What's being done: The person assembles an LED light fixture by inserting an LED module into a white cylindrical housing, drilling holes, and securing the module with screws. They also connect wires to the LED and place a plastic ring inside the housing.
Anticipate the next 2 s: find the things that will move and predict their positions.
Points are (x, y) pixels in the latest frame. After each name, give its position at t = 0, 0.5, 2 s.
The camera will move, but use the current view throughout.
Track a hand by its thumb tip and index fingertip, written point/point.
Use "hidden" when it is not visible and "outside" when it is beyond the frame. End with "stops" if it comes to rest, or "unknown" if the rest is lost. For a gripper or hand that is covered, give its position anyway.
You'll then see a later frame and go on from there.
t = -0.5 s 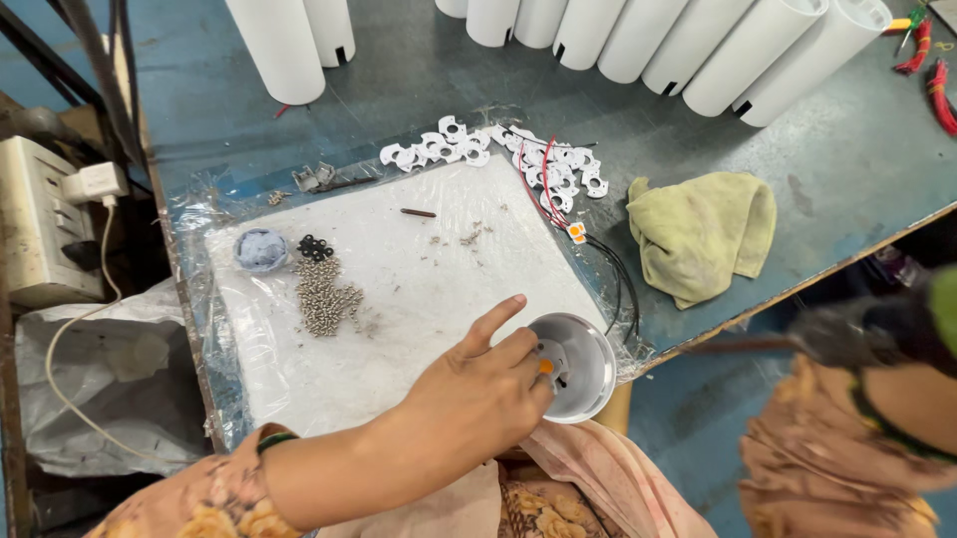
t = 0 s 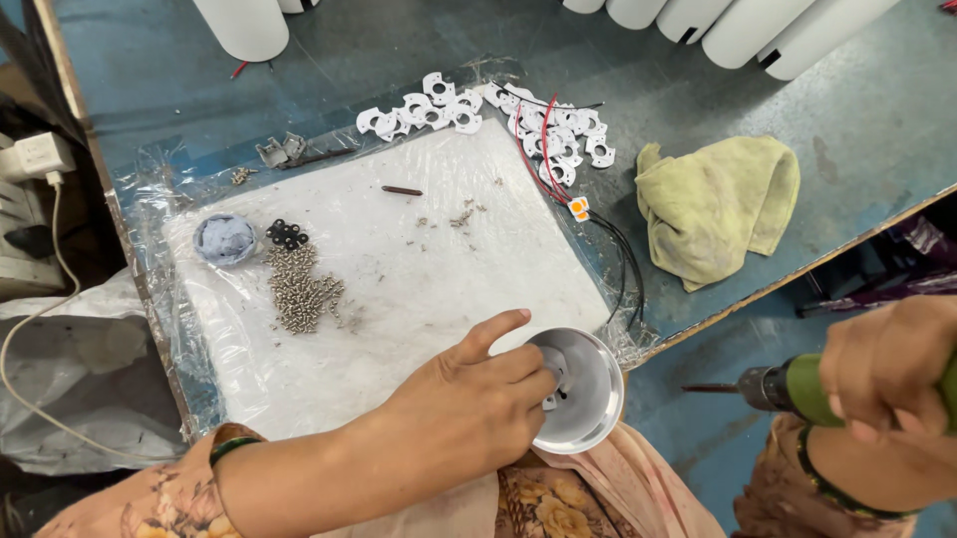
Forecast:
left hand: (501, 423)/(498, 427) (520, 413)/(533, 414) (470, 387)/(482, 358)
right hand: (912, 442)/outside (892, 423)/(922, 424) (867, 425)/(922, 427)

